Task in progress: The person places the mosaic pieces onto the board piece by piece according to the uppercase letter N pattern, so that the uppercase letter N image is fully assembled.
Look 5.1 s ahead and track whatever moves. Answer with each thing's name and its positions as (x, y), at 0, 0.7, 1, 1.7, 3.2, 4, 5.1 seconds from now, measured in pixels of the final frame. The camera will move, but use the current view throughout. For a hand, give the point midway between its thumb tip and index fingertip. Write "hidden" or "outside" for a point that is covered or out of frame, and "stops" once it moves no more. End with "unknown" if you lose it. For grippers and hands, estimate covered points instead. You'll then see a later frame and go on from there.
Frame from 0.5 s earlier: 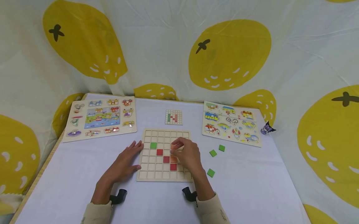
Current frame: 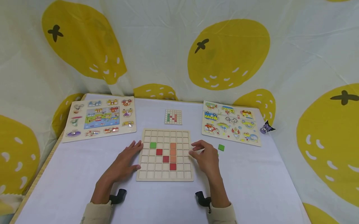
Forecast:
green square mosaic tile: (212, 152) (213, 152) (212, 152) (209, 153) (169, 152) (154, 152) (152, 152)
right hand: (194, 149) (215, 152) (216, 154) (213, 154) (174, 152) (158, 152) (168, 147)

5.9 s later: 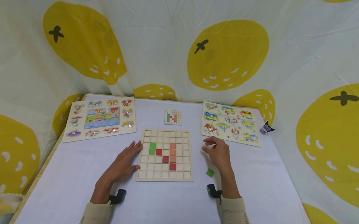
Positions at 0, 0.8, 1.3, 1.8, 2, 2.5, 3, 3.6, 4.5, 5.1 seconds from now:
green square mosaic tile: hidden (221, 148) (221, 149) (218, 152) (214, 154) (201, 154) (185, 154) (165, 157) (151, 160) (151, 159)
right hand: (207, 145) (223, 148) (224, 151) (221, 154) (219, 154) (205, 152) (190, 153) (169, 156) (156, 158) (160, 159)

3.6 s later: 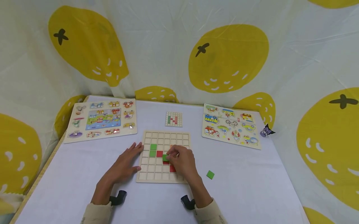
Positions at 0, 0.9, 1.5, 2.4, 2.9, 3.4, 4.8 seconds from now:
green square mosaic tile: (165, 158) (152, 161) stops
green square mosaic tile: (210, 175) (210, 175) (210, 175) (210, 175) (210, 175) (211, 175) (185, 176)
right hand: (170, 157) (156, 159) (160, 160) (191, 164) (208, 173) (213, 177) (190, 175)

